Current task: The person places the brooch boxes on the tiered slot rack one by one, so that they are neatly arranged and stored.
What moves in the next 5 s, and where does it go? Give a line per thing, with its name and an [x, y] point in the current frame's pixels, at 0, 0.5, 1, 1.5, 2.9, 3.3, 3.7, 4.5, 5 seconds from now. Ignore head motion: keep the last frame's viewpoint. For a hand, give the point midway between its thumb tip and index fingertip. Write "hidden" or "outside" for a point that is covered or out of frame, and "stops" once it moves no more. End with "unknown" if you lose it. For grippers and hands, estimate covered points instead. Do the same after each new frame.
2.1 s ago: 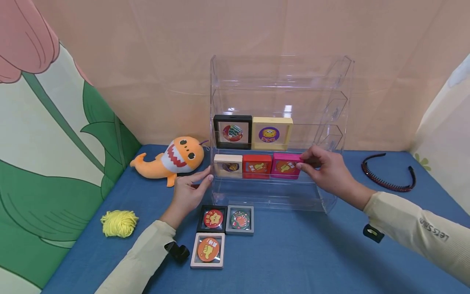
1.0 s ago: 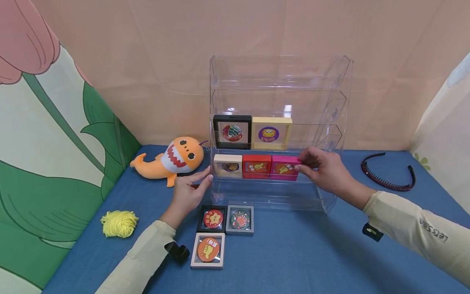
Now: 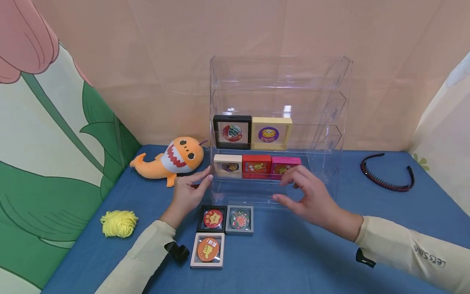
gray brooch box with green and red badge: [239, 220] [239, 220] [240, 220] [240, 220] [268, 251] [271, 253] [271, 255] [276, 256] [298, 226]
right hand: [275, 193] [252, 223] [246, 220] [246, 219] [271, 248] [275, 252] [275, 247] [286, 245] [308, 220]

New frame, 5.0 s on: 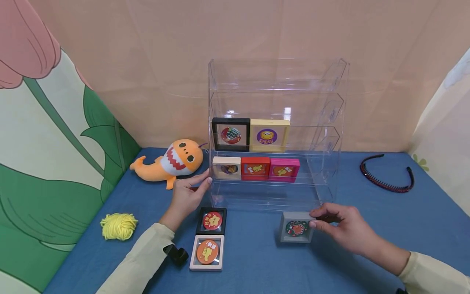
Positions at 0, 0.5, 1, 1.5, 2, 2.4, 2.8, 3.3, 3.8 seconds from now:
gray brooch box with green and red badge: [297, 228] [314, 191] [323, 162] [323, 156] [317, 158] [314, 168] stops
right hand: [307, 221] [328, 187] [339, 160] [337, 152] [328, 155] [323, 165] [320, 167] stops

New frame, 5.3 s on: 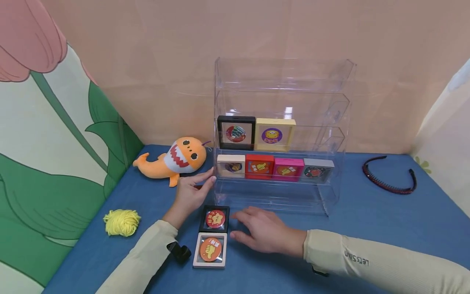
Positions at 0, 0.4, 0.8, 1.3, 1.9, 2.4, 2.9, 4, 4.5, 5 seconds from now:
pale pink brooch box with orange badge: [211, 250] [211, 250] [211, 250] [219, 259] [230, 270] [226, 278] [231, 264] [239, 183] [232, 189] [230, 193]
right hand: [227, 228] [218, 225] [216, 240] [225, 246] [234, 262] [233, 271] [236, 252] [246, 183] [238, 189] [235, 192]

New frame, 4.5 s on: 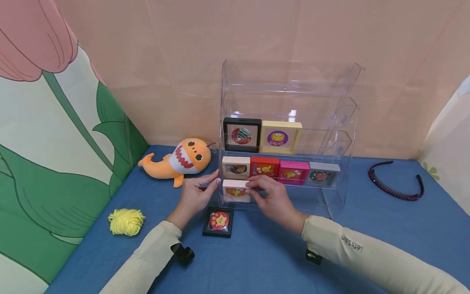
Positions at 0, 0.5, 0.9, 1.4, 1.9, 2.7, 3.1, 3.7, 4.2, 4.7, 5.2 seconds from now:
black brooch box with red star badge: [219, 221] [219, 221] [219, 221] [219, 221] [219, 221] [219, 221] [226, 230] [255, 247] [267, 249] [269, 251] [272, 232]
right hand: [243, 191] [239, 194] [241, 197] [235, 208] [223, 230] [223, 220] [230, 227] [260, 244] [271, 244] [273, 247] [279, 226]

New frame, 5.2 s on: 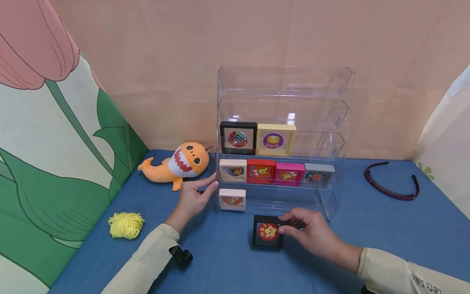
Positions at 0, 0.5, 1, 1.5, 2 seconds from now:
black brooch box with red star badge: [269, 233] [273, 206] [265, 196] [260, 198] [259, 200]
right hand: [275, 226] [280, 204] [272, 195] [266, 198] [265, 201]

